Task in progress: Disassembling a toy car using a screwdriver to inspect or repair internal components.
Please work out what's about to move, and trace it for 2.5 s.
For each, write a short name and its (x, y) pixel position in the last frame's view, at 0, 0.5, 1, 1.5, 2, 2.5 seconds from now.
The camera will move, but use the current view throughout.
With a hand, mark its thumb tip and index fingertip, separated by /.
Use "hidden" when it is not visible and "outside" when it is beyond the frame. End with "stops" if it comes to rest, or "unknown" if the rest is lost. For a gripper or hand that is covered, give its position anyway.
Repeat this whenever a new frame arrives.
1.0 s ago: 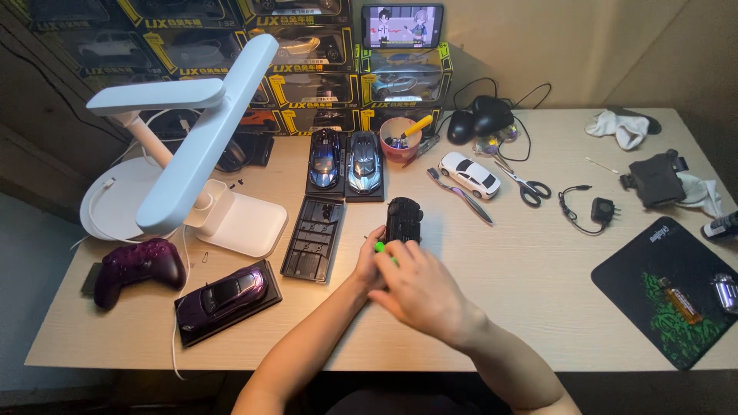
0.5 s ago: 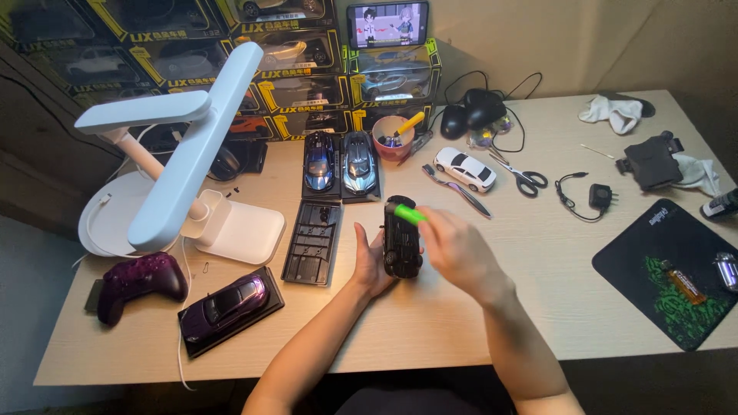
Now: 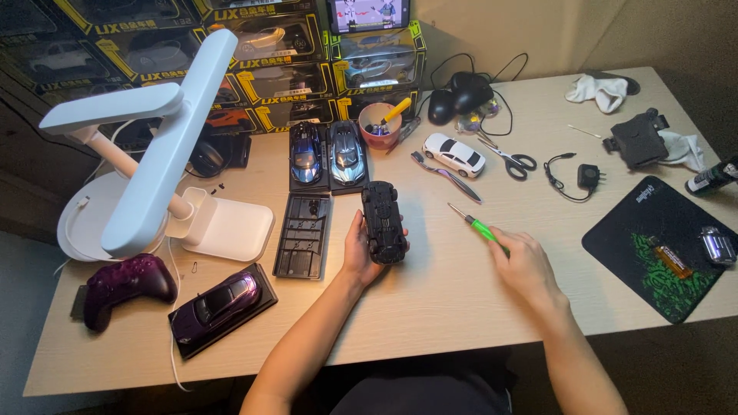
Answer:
black toy car: (384, 222) (381, 220) (374, 213) (399, 199) (433, 176) (431, 185)
green-handled screwdriver: (480, 228) (477, 207) stops
left hand: (361, 208)/(390, 210) (361, 208)/(391, 207) (347, 208)/(372, 199) (346, 231)/(369, 191) (346, 228)/(308, 201) (334, 232)/(286, 200)
right hand: (492, 241)/(488, 227) (482, 222)/(491, 206) (389, 243)/(385, 213) (384, 236)/(409, 190) (426, 192)/(431, 176) (429, 199)/(423, 181)

